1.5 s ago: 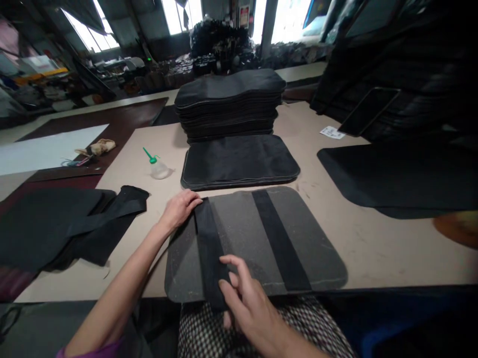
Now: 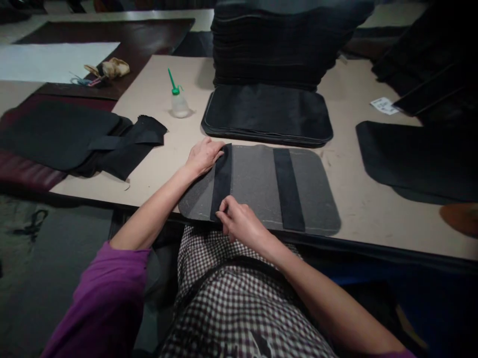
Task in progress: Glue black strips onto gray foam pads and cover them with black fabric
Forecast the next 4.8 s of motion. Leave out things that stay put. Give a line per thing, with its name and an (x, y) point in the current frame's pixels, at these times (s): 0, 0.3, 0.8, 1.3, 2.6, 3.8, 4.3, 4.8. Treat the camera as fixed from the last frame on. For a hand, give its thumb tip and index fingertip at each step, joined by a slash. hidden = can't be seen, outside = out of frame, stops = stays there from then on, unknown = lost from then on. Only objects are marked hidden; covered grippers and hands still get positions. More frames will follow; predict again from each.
black fabric strip: (222, 182) (221, 181) (217, 186) (216, 187) (223, 157) stops
black printed lining fabric: (418, 157) (418, 157) (418, 157) (418, 157) (378, 164) (345, 155) (404, 147) (420, 154)
left hand: (222, 153)/(224, 147) (223, 153)/(224, 150) (226, 148)/(223, 148) (244, 137)/(238, 133) (428, 155)/(380, 159) (426, 121)/(391, 124) (434, 121)/(394, 128) outside/(466, 111)
right hand: (220, 213)/(220, 214) (221, 216)/(221, 214) (225, 239)/(225, 240) (387, 214)/(374, 198) (388, 187)/(387, 177) outside outside unknown

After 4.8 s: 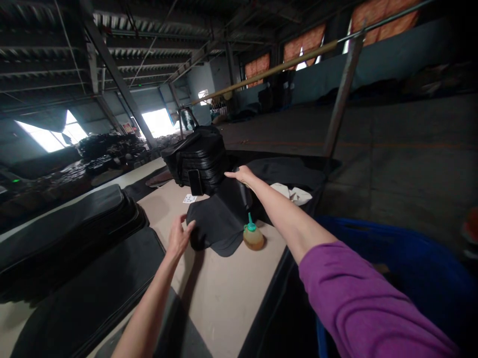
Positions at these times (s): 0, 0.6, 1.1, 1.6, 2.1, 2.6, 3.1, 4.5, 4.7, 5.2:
black printed lining fabric: (220, 214) (219, 214) (215, 210) (189, 221) (178, 225) (123, 173) (113, 195) outside outside outside
left hand: (195, 221)/(189, 216) (215, 197)/(213, 199) (194, 199)/(192, 202) (83, 192)/(90, 191) (143, 206)/(150, 191) (28, 325)/(43, 294) outside outside outside outside

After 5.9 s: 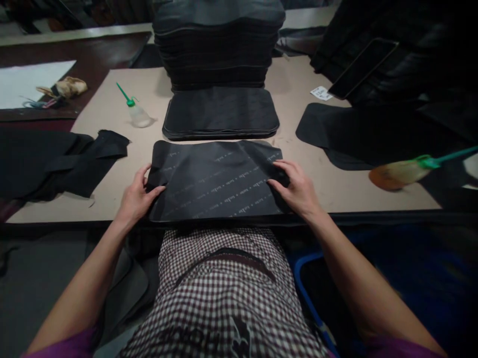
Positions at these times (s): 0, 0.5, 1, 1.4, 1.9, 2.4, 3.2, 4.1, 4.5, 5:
black printed lining fabric: (218, 180) (222, 184) (222, 183) (221, 182) (224, 183) (226, 183) (228, 184) (217, 190) stops
left hand: (164, 187)/(151, 166) (161, 189)/(151, 165) (161, 191)/(151, 168) (157, 190)/(147, 171) (198, 184)/(197, 161) (195, 183)/(197, 162) (206, 184)/(206, 161) (166, 154)/(165, 150) stops
right hand: (273, 180)/(273, 165) (269, 182)/(271, 167) (268, 182)/(271, 168) (271, 181)/(272, 168) (276, 179)/(274, 167) (286, 152)/(282, 142) (270, 168)/(269, 156) (272, 143)/(268, 141) stops

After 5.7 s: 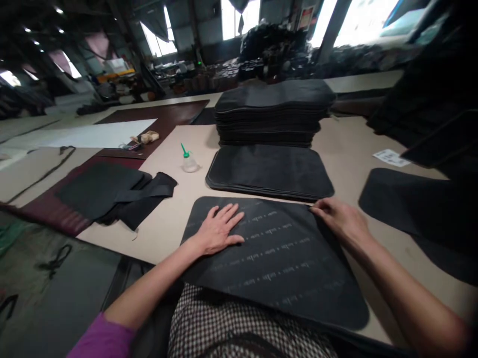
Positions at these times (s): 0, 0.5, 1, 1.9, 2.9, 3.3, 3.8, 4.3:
black printed lining fabric: (269, 251) (262, 249) (264, 251) (256, 254) (265, 255) (266, 256) (271, 260) (273, 259)
left hand: (242, 238)/(244, 213) (218, 220)/(217, 202) (218, 218)/(215, 200) (218, 218)/(215, 201) (257, 306)/(269, 295) (254, 304)/(271, 298) (240, 301)/(263, 298) (229, 287)/(244, 268)
right hand: (315, 210)/(317, 210) (314, 211)/(318, 210) (316, 209)/(320, 208) (349, 312)/(338, 277) (353, 337)/(341, 323) (358, 340)/(343, 326) (397, 354)/(376, 335) (370, 304)/(351, 280)

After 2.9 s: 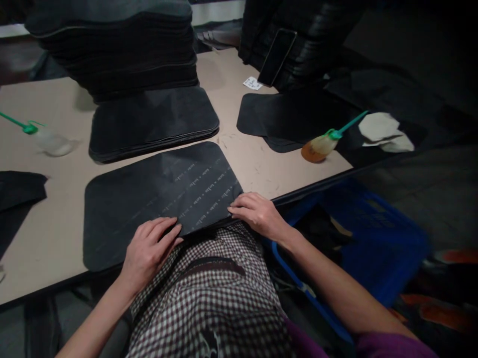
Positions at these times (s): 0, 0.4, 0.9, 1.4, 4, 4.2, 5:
black printed lining fabric: (161, 199) (161, 199) (164, 200) (164, 198) (211, 161) stops
black foam pad: hidden hidden hidden hidden hidden (54, 215) (79, 232)
left hand: (177, 240)/(181, 227) (176, 240)/(183, 228) (165, 246)/(174, 232) (147, 243)/(151, 221) unknown
right hand: (235, 215)/(229, 211) (236, 215)/(229, 212) (252, 208)/(243, 205) (236, 190)/(226, 182) (163, 169)/(163, 141) (193, 168)/(187, 152) (189, 183)/(193, 167)

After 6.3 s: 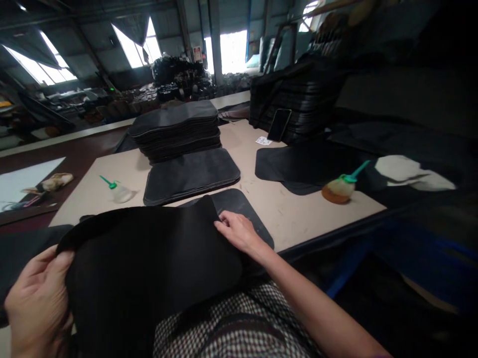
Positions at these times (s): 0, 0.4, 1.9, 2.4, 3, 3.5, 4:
black foam pad: (153, 266) (195, 250) (203, 242) stops
amber glue bottle with green nozzle: (339, 189) (339, 189) (339, 189) (339, 189) (283, 195) (236, 200) (200, 214)
right hand: (220, 223)/(223, 227) (250, 207)/(256, 213) (291, 222)/(282, 218) unknown

